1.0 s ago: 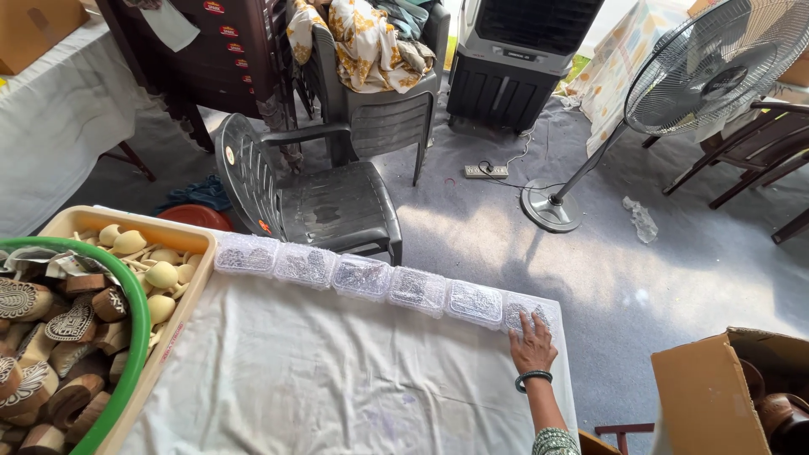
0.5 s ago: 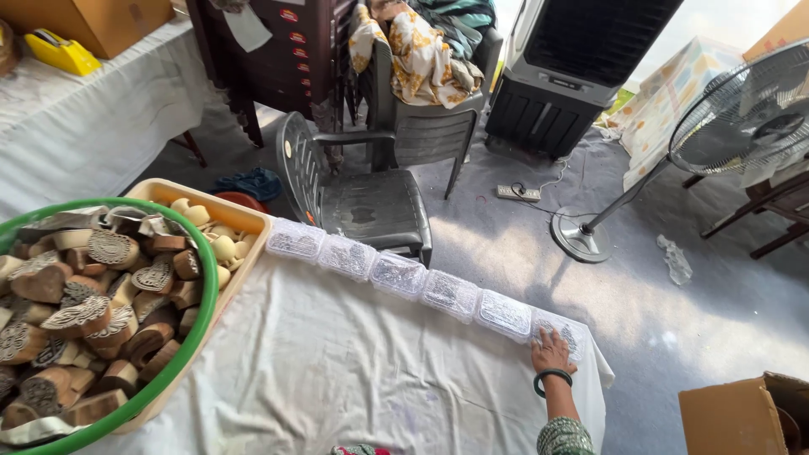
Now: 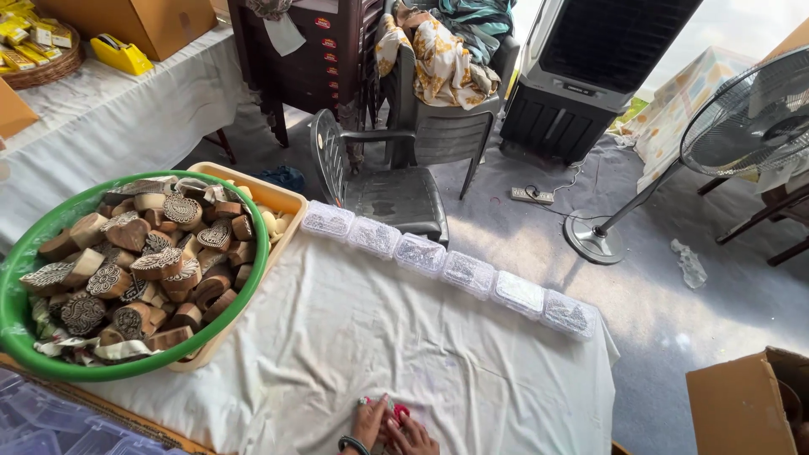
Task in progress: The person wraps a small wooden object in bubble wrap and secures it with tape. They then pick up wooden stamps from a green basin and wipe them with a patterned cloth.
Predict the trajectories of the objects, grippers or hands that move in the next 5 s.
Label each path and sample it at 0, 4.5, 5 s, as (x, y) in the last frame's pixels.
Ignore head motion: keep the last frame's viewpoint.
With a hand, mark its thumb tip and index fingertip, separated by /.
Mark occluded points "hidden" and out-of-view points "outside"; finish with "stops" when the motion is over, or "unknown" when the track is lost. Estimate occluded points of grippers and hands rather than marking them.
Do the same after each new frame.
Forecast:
left hand: (387, 398)/(395, 413) (277, 257)/(269, 241) (273, 245)/(247, 214)

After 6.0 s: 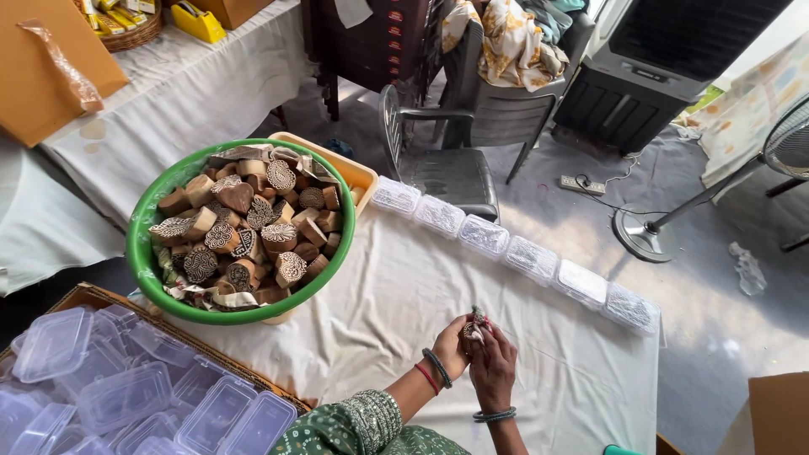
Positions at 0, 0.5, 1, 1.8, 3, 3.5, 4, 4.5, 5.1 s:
carved wooden stamp: (469, 332) (467, 337) (479, 328) (486, 320) (488, 338) stops
red and green patterned cloth: (478, 327) (482, 330) (494, 318) (501, 312) (488, 365) stops
left hand: (463, 315)/(476, 315) (459, 319)/(471, 313) (469, 308)/(483, 303) (481, 305)/(495, 299) (485, 322)/(491, 330) (490, 323)/(479, 322) (490, 334)/(478, 325) (495, 336)/(489, 326) (484, 327)/(482, 319)
right hand: (477, 343)/(483, 326) (478, 345)/(482, 332) (494, 327)/(498, 315) (498, 330)/(501, 317) (496, 341)/(504, 333) (496, 345)/(504, 336) (492, 346)/(504, 341) (503, 345)/(507, 338) (488, 345)/(507, 331)

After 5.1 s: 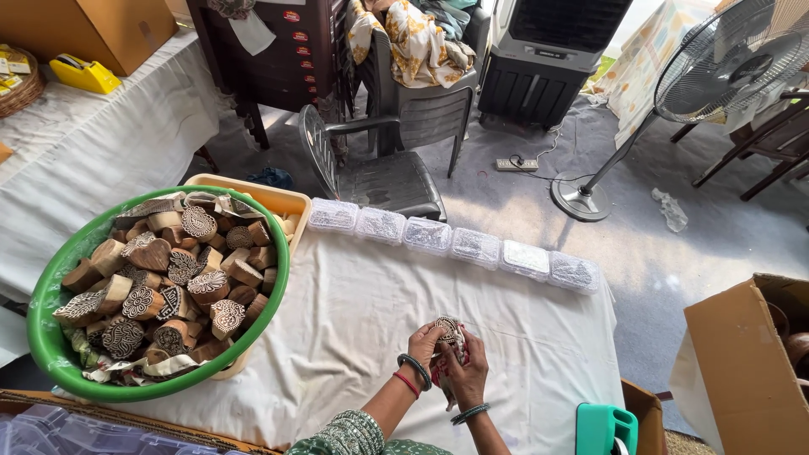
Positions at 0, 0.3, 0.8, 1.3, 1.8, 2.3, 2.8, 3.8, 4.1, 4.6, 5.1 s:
carved wooden stamp: (446, 331) (445, 336) (438, 324) (442, 324) (452, 321) (444, 321) (427, 314) (441, 338) (441, 329) (436, 329) (433, 341)
red and green patterned cloth: (447, 363) (449, 366) (450, 349) (455, 359) (471, 329) (453, 321) (449, 388) (457, 369) (447, 369) (445, 370) (442, 380)
left hand: (442, 326)/(439, 319) (444, 329)/(445, 327) (440, 317)/(433, 312) (430, 315)/(442, 306) (439, 313)/(449, 302) (440, 312)/(446, 299) (414, 308)/(419, 297) (441, 330)/(447, 323) (435, 325)/(434, 322) stops
right hand: (446, 344)/(461, 326) (450, 344)/(460, 330) (441, 348)/(453, 335) (459, 337)/(464, 327) (469, 334)/(474, 317) (451, 339)/(446, 320) (462, 356)/(459, 342) (462, 334)/(452, 320) (458, 339)/(457, 322) (456, 346)/(458, 334) (443, 351)/(449, 335)

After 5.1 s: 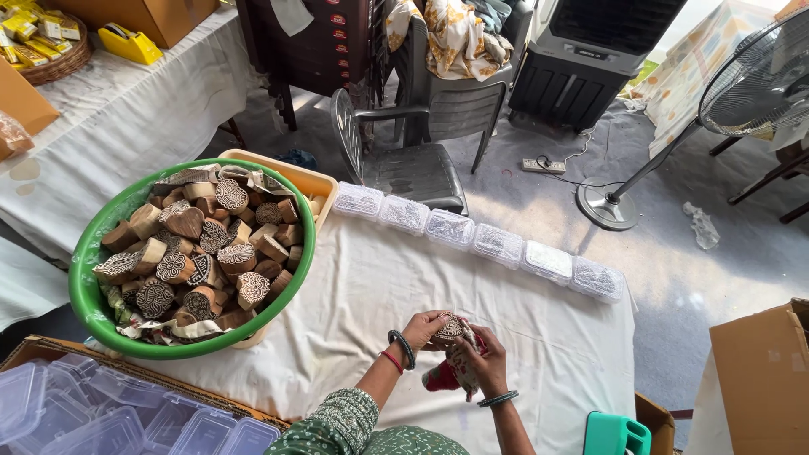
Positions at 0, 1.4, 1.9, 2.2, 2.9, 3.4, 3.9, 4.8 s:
carved wooden stamp: (446, 330) (453, 331) (458, 321) (455, 320) (447, 326) (446, 325) (444, 318) (465, 336)
red and green patterned cloth: (454, 368) (454, 365) (458, 364) (459, 360) (445, 373) (457, 335) (451, 380) (451, 388)
left hand: (448, 317)/(448, 310) (449, 321)/(447, 319) (451, 318)/(446, 313) (451, 318)/(451, 310) (436, 306)/(444, 301) (441, 312)/(453, 308) (435, 307)/(439, 303) (466, 336)/(448, 295)
right hand: (457, 339)/(464, 325) (468, 337)/(470, 325) (466, 341)/(475, 334) (468, 334)/(476, 319) (453, 352)/(458, 337) (455, 346)/(452, 326) (474, 360)/(472, 344) (467, 359)/(465, 355)

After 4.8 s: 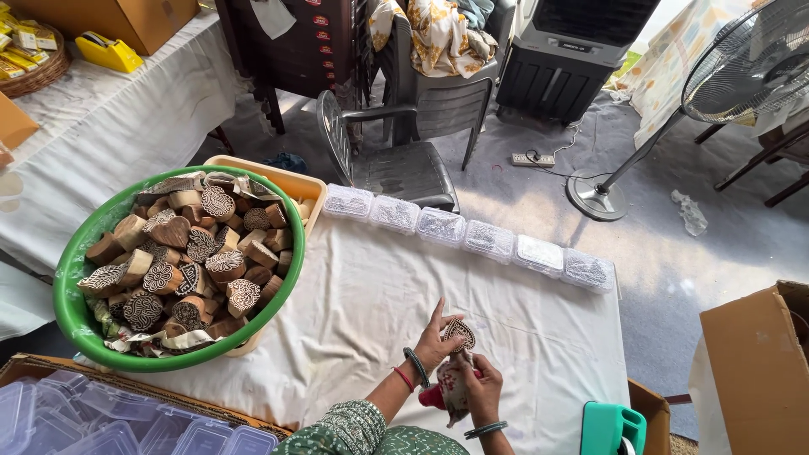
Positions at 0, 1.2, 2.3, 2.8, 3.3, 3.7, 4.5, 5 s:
carved wooden stamp: (459, 335) (453, 334) (459, 329) (455, 327) (461, 327) (473, 327) (449, 324) (445, 318)
red and green patterned cloth: (446, 388) (459, 348) (460, 367) (460, 365) (465, 363) (487, 342) (455, 351) (462, 345)
left hand: (460, 335)/(440, 295) (450, 342)/(454, 333) (458, 323)/(458, 326) (471, 321)/(453, 312) (477, 340)/(471, 312) (478, 313)/(486, 323) (443, 303)/(459, 321) (434, 293)/(455, 308)
right hand: (461, 358)/(459, 354) (464, 353)/(462, 328) (475, 340)/(474, 321) (469, 340)/(472, 323) (483, 330)/(482, 322) (510, 311)/(510, 305) (464, 326)/(463, 313) (473, 327)/(472, 313)

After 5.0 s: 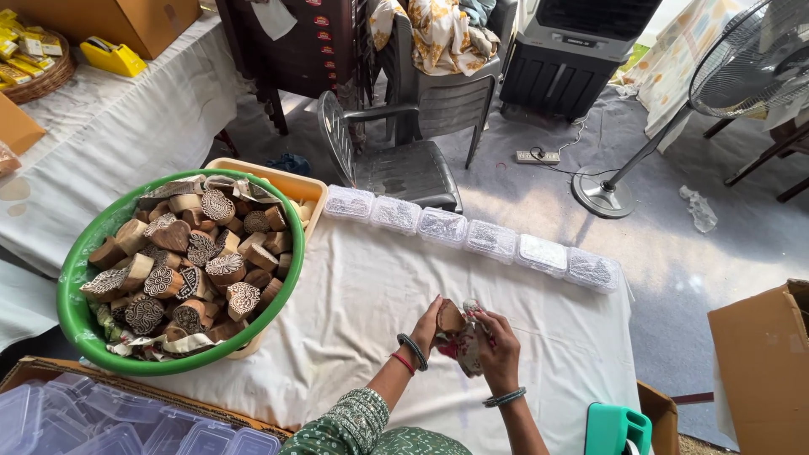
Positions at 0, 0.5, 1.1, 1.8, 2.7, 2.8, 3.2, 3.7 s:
red and green patterned cloth: (465, 345) (451, 356) (467, 362) (458, 359) (464, 337) (457, 346) (458, 343) (464, 363)
left hand: (437, 292)/(459, 307) (442, 299)/(463, 315) (451, 299)/(467, 316) (454, 308)/(459, 311) (449, 306)/(453, 312) (452, 307)/(451, 313) (456, 309)/(458, 306) (445, 304)/(453, 303)
right hand: (477, 327)/(476, 313) (461, 328)/(458, 310) (477, 326)/(469, 313) (475, 330)/(476, 313) (465, 338)/(471, 317) (465, 335)/(476, 316) (459, 341)/(460, 327) (482, 334)/(482, 318)

